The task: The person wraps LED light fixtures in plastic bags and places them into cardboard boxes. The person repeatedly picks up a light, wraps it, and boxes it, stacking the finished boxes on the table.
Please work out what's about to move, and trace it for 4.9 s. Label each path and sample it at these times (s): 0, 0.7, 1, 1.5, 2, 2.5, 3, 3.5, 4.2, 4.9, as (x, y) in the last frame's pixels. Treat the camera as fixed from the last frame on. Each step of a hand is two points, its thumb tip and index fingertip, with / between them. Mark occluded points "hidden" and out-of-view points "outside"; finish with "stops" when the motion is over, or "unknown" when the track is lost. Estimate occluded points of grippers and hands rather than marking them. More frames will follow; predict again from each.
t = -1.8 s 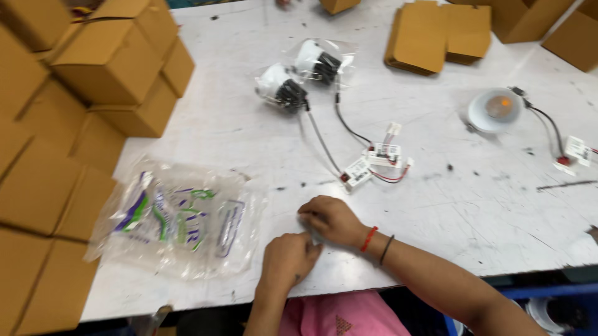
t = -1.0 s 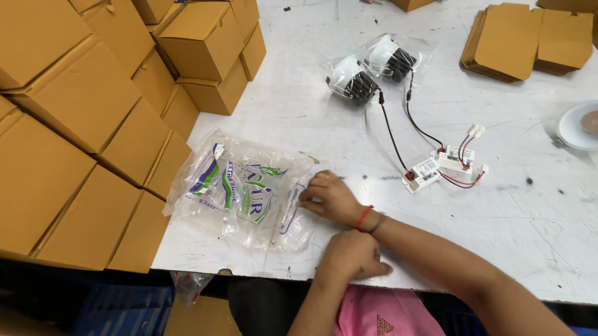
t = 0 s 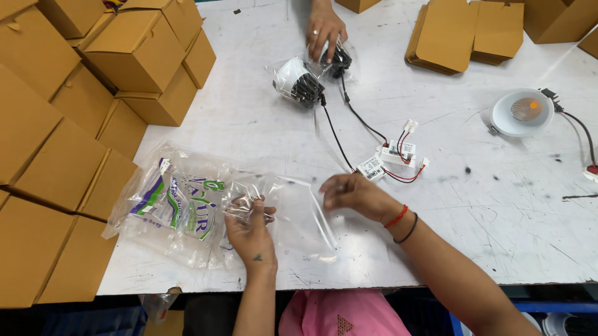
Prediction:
clear plastic bag: (285, 215) (298, 220) (300, 218) (302, 223) (305, 224) (302, 226) (302, 235) (304, 230) stops
left hand: (260, 201)/(246, 194) (336, 213)/(314, 189) (319, 203)/(306, 182) (318, 205)/(308, 188) (314, 206)/(304, 191) (312, 205)/(309, 210) (309, 200)/(311, 218) (307, 200)/(314, 217) (317, 205)/(314, 215) (312, 204)/(312, 219)
right hand: (329, 202)/(320, 192) (334, 192)/(328, 192) (334, 202)/(321, 191) (320, 194)/(325, 204) (328, 209)/(316, 204) (320, 211)/(325, 216) (324, 224)/(318, 224) (326, 219)/(314, 208) (325, 220)/(326, 224) (321, 212)/(319, 215)

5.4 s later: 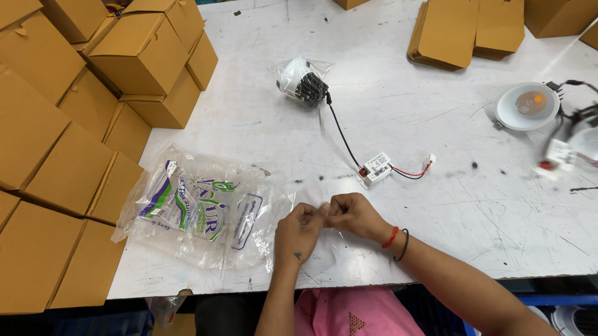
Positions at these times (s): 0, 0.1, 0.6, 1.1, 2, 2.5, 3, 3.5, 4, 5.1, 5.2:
white LED downlight with driver: (527, 106) (527, 106) (527, 106) (527, 106) (527, 106) (527, 106) (527, 106) (519, 95) (503, 98) (369, 255) (365, 240)
clear plastic bag: (308, 229) (308, 229) (301, 221) (300, 224) (311, 220) (317, 218) (318, 223) (316, 216) (306, 212) (317, 203) (317, 204)
left hand: (326, 206)/(317, 220) (327, 209)/(317, 220) (311, 217)/(296, 203) (312, 222)/(316, 217) (351, 241)/(342, 239) (327, 239)/(325, 220) (325, 229)/(324, 221) (319, 224)/(319, 218) (298, 213)/(301, 205) (331, 201)/(327, 198) (333, 206)/(329, 199)
right hand: (325, 222)/(335, 222) (322, 222)/(337, 222) (328, 212)/(329, 201) (344, 247)/(330, 236) (308, 252)/(294, 220) (322, 273)/(314, 263) (423, 183)/(431, 160) (453, 171)/(465, 162) (504, 150)/(537, 127) (377, 286)/(387, 231) (367, 272)/(384, 220)

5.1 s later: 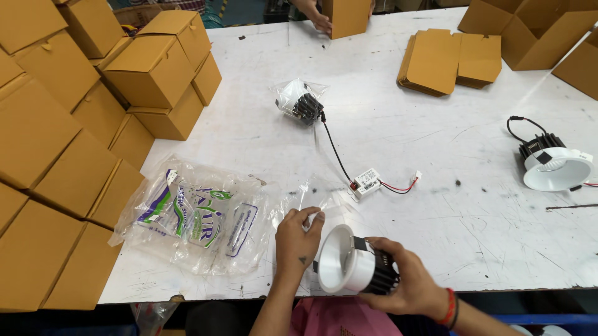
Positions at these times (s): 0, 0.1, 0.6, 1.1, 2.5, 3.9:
white LED downlight with driver: (356, 263) (353, 250) (341, 248) (345, 243) (317, 234) (303, 195)
clear plastic bag: (308, 215) (308, 217) (293, 230) (308, 228) (305, 228) (297, 188)
left hand: (322, 213)/(319, 211) (324, 218)/(320, 211) (315, 216)/(312, 213) (323, 226)/(319, 224) (348, 238)/(345, 240) (342, 243)/(327, 200)
right hand: (365, 295)/(373, 241) (356, 282)/(372, 232) (340, 272)/(351, 232) (344, 266)/(349, 230) (358, 329)/(377, 300) (330, 226)/(330, 197)

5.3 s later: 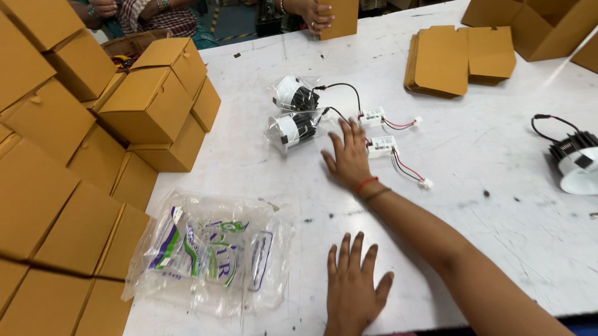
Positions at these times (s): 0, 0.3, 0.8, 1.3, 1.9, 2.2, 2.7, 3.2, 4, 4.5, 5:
clear plastic bag: hidden hidden hidden hidden (276, 250) (344, 223) (347, 228) (340, 261) (336, 264) (335, 266) (337, 270)
left hand: (389, 274)/(371, 245) outside/(415, 277) outside/(409, 276) outside/(411, 282) outside/(418, 283) (405, 272)/(388, 261) (309, 239)/(314, 231) (359, 251)/(345, 224) (355, 249)/(344, 230) (350, 249)/(341, 232) (347, 248)/(341, 228)
right hand: (323, 152)/(330, 133) (320, 233)/(311, 223) (272, 250)/(266, 247) (284, 250)/(270, 234) (288, 254)/(295, 246) (381, 223)/(388, 228) (384, 203)/(383, 185) (372, 229)/(365, 227) (364, 236)/(359, 239) (363, 253)/(353, 240) (365, 252)/(353, 243)

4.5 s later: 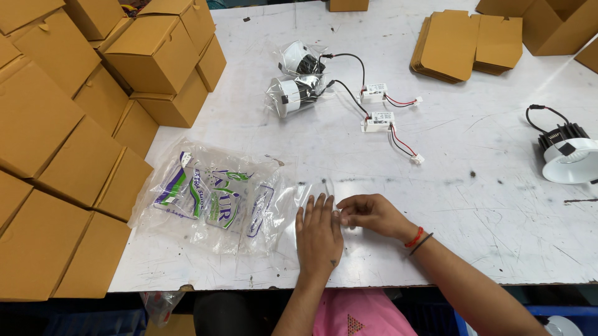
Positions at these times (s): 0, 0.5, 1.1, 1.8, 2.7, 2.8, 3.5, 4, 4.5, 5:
white LED downlight with driver: (570, 156) (570, 156) (570, 156) (570, 156) (570, 156) (570, 156) (570, 156) (559, 149) (433, 164) (390, 196)
clear plastic bag: (320, 230) (321, 233) (319, 235) (319, 239) (325, 217) (325, 210) (345, 254) (320, 220) (314, 193) (312, 194)
left hand: (335, 214)/(329, 199) (333, 212)/(329, 194) (336, 213)/(333, 215) (332, 225)/(326, 209) (385, 252)/(383, 247) (366, 243)/(360, 232) (342, 238)/(345, 225) (334, 238)/(337, 229) (327, 214)/(328, 206) (312, 211)/(320, 194)
right hand: (347, 219)/(339, 208) (349, 219)/(339, 211) (342, 227)/(351, 224) (341, 221)/(344, 208) (326, 229)/(302, 204) (312, 225)/(302, 199) (356, 290)/(349, 272) (547, 159)/(541, 136) (446, 195)/(452, 144) (396, 221)/(411, 184)

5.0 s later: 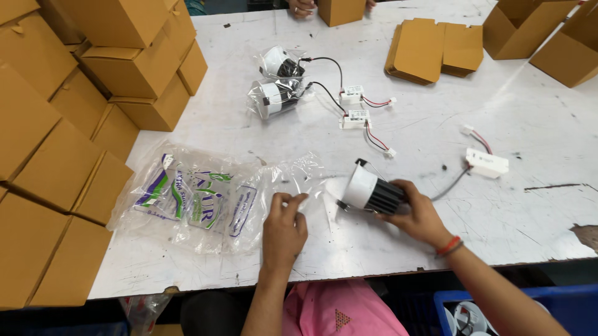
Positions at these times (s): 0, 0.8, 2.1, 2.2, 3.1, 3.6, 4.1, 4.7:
white LED downlight with driver: (372, 192) (349, 217) (336, 238) (339, 236) (337, 225) (315, 218) (301, 218) (335, 109)
clear plastic bag: (297, 196) (294, 203) (290, 206) (291, 206) (296, 199) (299, 208) (296, 212) (333, 109)
left hand: (298, 212)/(305, 195) (307, 212)/(306, 204) (306, 211)/(305, 203) (305, 211)/(305, 203) (324, 223)/(322, 220) (330, 221)/(328, 215) (349, 227)/(347, 215) (361, 245)/(354, 240)
right hand: (379, 218)/(391, 182) (353, 240)/(373, 208) (358, 256)/(350, 231) (361, 254)/(346, 235) (353, 242)/(340, 224) (331, 243)/(337, 215) (328, 232)/(325, 214) (336, 128)/(357, 110)

